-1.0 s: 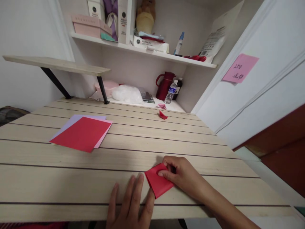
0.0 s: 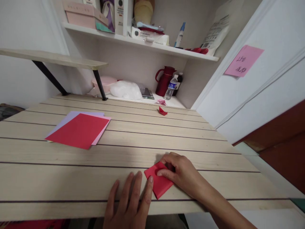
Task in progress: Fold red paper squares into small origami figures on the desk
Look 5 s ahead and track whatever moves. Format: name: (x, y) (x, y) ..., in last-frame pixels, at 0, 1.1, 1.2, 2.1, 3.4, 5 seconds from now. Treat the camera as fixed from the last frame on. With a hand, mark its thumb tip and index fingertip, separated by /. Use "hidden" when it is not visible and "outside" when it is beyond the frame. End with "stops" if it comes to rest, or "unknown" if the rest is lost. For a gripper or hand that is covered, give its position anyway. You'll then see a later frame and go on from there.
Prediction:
left hand: (147, 202)/(152, 179) (148, 203)/(153, 181) (145, 203)/(153, 181) (146, 203)/(154, 183) (137, 208)/(153, 184) unknown
right hand: (159, 170)/(165, 173) (158, 170)/(162, 172) (158, 170)/(163, 172) (156, 170)/(163, 172) (171, 223)/(159, 196) (176, 181)/(175, 151)

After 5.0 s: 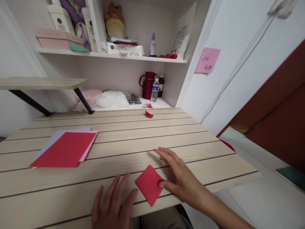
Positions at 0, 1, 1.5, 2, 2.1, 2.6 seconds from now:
folded red origami paper: (151, 185) (157, 190) (158, 186) (156, 186) (154, 185) (150, 182)
right hand: (163, 179)/(157, 152) (164, 188)/(156, 184) (168, 179)/(163, 179) (171, 182)/(168, 185) (170, 181)/(167, 184) (159, 175)/(167, 174)

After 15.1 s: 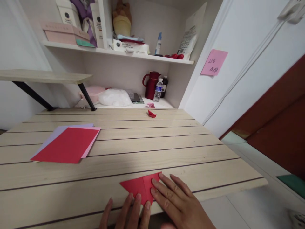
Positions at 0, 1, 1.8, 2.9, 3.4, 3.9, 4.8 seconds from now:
folded red origami paper: (144, 188) (152, 160) (141, 154) (149, 160) (148, 161) stops
right hand: outside/(152, 193) (160, 156)/(163, 157) (152, 144)/(149, 140) (148, 146)/(140, 155) (148, 147)/(141, 156) (148, 149)/(141, 158) (167, 143)/(152, 150)

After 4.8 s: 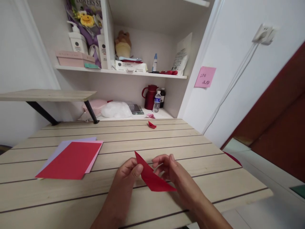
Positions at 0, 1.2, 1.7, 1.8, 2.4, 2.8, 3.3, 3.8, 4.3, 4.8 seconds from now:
folded red origami paper: (152, 177) (135, 168) (137, 167) (137, 167) (140, 169) (142, 170) (143, 171) (142, 171) (140, 170) (149, 174)
left hand: (144, 162)/(144, 166) (135, 158)/(136, 166) (137, 157)/(144, 156) (137, 157)/(144, 156) (137, 158)/(145, 159) (139, 159)/(144, 160) (141, 159)/(143, 166) (140, 158)/(143, 166) (138, 158)/(139, 162) (144, 160)/(142, 166)
right hand: (169, 156)/(154, 163) (151, 160)/(148, 154) (144, 164)/(142, 149) (140, 170)/(142, 149) (140, 165)/(141, 151) (141, 166)/(143, 150) (142, 164)/(143, 152) (143, 165)/(144, 154) (146, 166)/(146, 155) (145, 170)/(148, 166)

